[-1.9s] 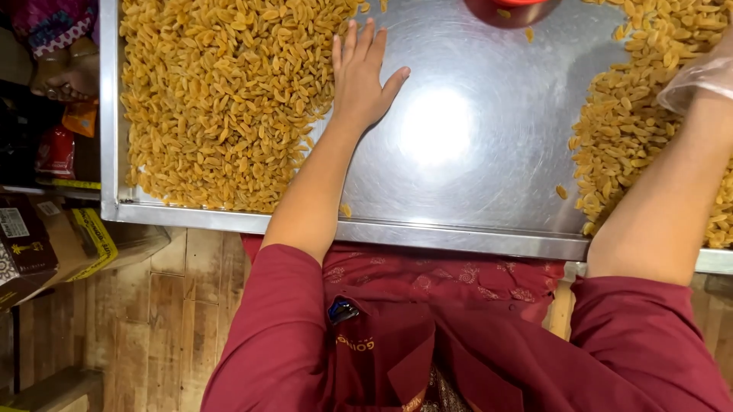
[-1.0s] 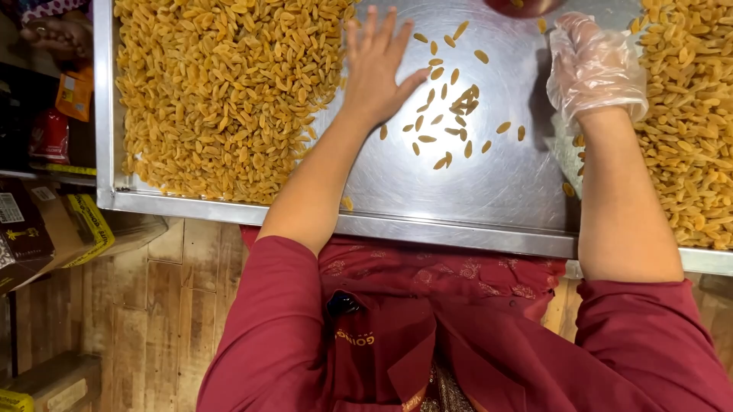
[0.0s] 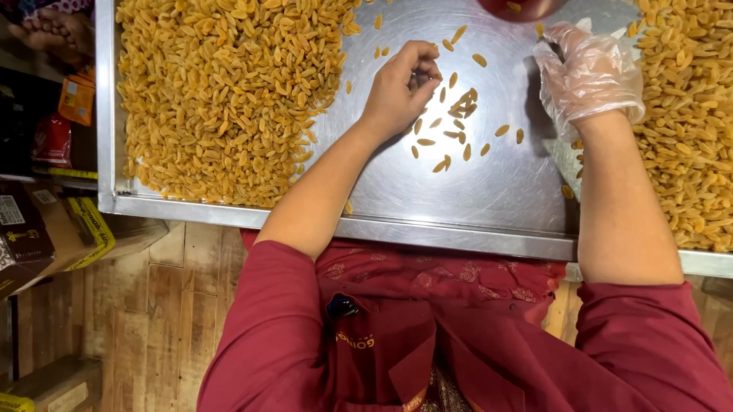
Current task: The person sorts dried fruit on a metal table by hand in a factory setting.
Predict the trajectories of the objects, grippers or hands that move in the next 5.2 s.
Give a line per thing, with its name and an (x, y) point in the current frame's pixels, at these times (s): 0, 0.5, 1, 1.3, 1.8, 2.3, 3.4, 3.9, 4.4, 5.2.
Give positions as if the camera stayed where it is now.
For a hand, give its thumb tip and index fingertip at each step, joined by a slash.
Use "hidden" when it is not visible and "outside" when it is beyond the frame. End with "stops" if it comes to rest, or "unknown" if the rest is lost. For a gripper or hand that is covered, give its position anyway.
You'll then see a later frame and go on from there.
handful of golden raisins: (458, 110) (458, 110) (458, 110) (458, 110) (458, 110) (458, 110) (458, 110) (458, 110) (458, 110) (421, 109)
left hand: (436, 82)/(434, 60) (457, 95)/(450, 81) (451, 97)/(452, 91) (452, 103)/(452, 102) (450, 109)/(448, 108) (448, 107)/(444, 108) unknown
right hand: (540, 56)/(555, 34) (488, 64)/(486, 74) (471, 92)/(474, 95) (469, 100)/(472, 100) (467, 104)/(469, 106) (460, 107)/(462, 113) (479, 61)/(472, 82) (475, 64)/(470, 86) (477, 63)/(472, 83) (554, 1)/(544, 15)

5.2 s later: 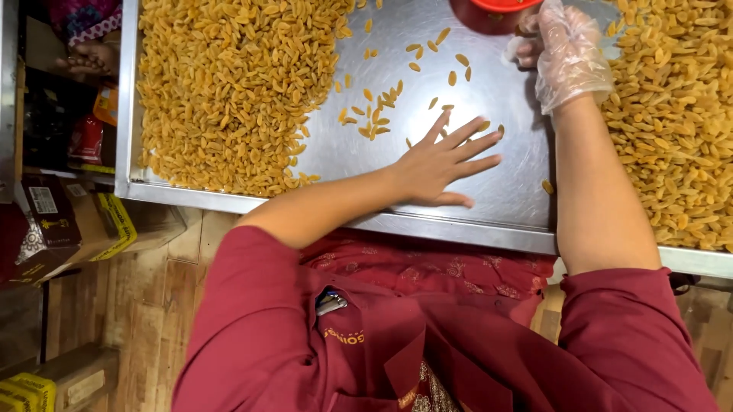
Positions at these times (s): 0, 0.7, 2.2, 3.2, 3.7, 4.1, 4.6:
handful of golden raisins: (395, 112) (348, 116) hidden hidden hidden hidden hidden
left hand: (473, 206)/(499, 157) (378, 94)/(344, 48) (390, 107)/(361, 63) (390, 106)/(360, 63) (387, 106)/(361, 64) (380, 100)/(360, 64) (440, 142)/(413, 70)
right hand: (549, 4)/(541, 18) (545, 8)/(534, 27) (639, 121)/(661, 76) unknown

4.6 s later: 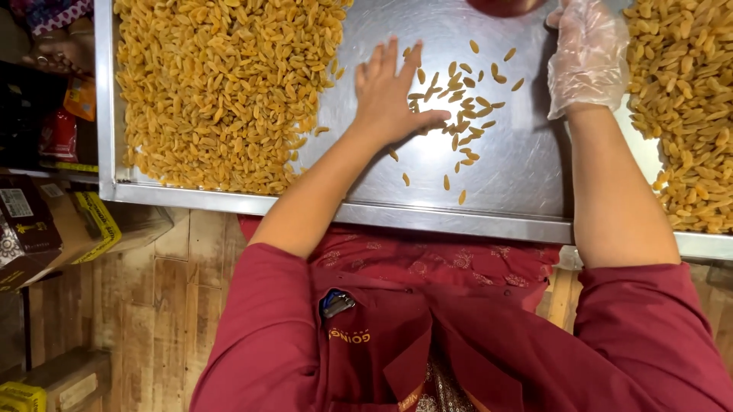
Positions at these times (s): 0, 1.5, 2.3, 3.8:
handful of golden raisins: (458, 105) (449, 107) (418, 114) (320, 73)
left hand: (450, 123)/(422, 46) (408, 95)/(411, 85) (417, 103)/(407, 32) (317, 67)/(312, 25)
right hand: (570, 18)/(559, 18) (519, 49)/(511, 52) (468, 88)/(458, 86) (525, 33)/(518, 31)

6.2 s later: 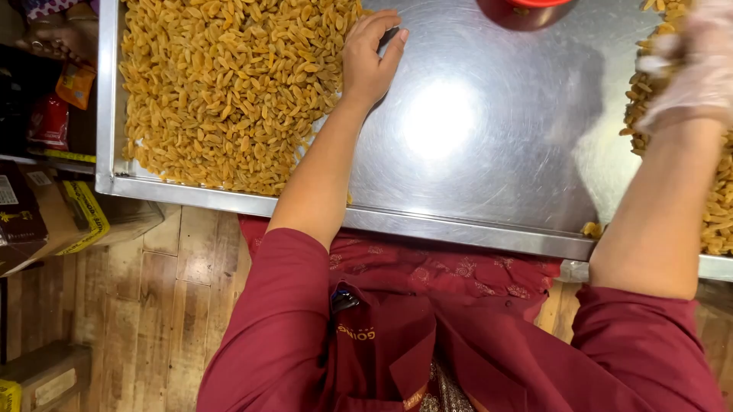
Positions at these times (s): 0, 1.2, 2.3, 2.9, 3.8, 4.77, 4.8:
handful of golden raisins: (670, 63) (485, 111) (430, 117) (460, 120) (450, 112) (409, 91) (408, 92)
left hand: (404, 33)/(399, 22) (480, 128)/(482, 55) (397, 34)/(400, 10) (441, 106)/(444, 104) (469, 151)/(484, 106) (541, 144)/(537, 69) (541, 132)/(533, 57)
right hand: (700, 28)/(700, 32) (605, 21)/(606, 5) (507, 85)/(497, 82) (574, 42)/(575, 32) (552, 50)/(546, 44) (579, 30)/(586, 22) (580, 30)/(588, 21)

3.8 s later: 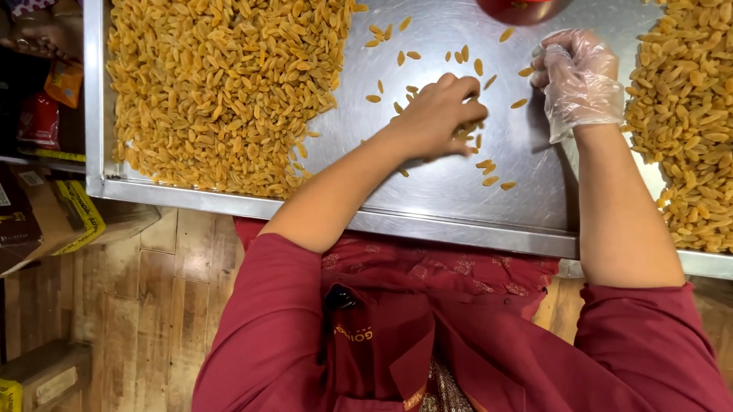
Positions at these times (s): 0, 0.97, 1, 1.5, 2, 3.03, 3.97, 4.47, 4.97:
handful of golden raisins: (449, 114) (407, 94) (406, 94) (397, 138) (395, 135) hidden hidden hidden hidden
left hand: (468, 154)/(484, 109) (541, 147)/(537, 70) (541, 135)/(533, 59) (365, 50)/outside (467, 213)/(491, 160) (451, 132)/(450, 69) (400, 70)/(392, 22) (411, 64)/(404, 22) (369, 45)/outside
right hand: (552, 52)/(546, 45) (580, 31)/(587, 23) (581, 31)/(589, 22) (578, 29)/(580, 27) (572, 30)/(574, 25) (578, 26)/(579, 22) unknown

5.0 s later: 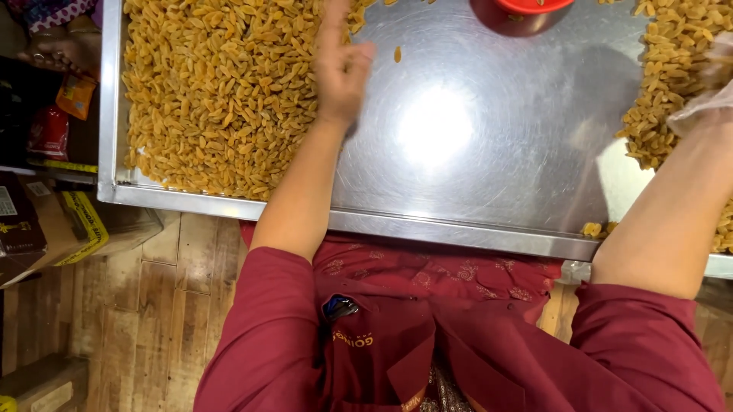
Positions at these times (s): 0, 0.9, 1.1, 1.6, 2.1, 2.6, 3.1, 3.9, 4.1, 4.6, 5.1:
handful of golden raisins: (716, 69) (472, 117) (481, 118) (475, 118) (441, 107) (461, 109) (472, 112) (464, 134) (460, 136) (440, 124) (422, 117)
left hand: (369, 46)/(347, 3) (422, 74)/(428, 39) (454, 137)/(452, 64) (414, 91)/(423, 87) (390, 63)/(399, 42) (403, 73)/(396, 44) (425, 104)/(436, 96) (443, 155)/(452, 103) (425, 106)/(432, 95) (396, 64)/(407, 35) (393, 60)/(391, 34)
right hand: (726, 35)/(719, 41) (567, 51)/(559, 38) (570, 47)/(572, 45) (547, 62)/(554, 48) (453, 152)/(458, 135) (519, 68)/(513, 58) (550, 42)/(544, 36) (527, 49)/(514, 51) (508, 85)/(510, 57) (487, 140)/(493, 155) (433, 199)/(412, 194)

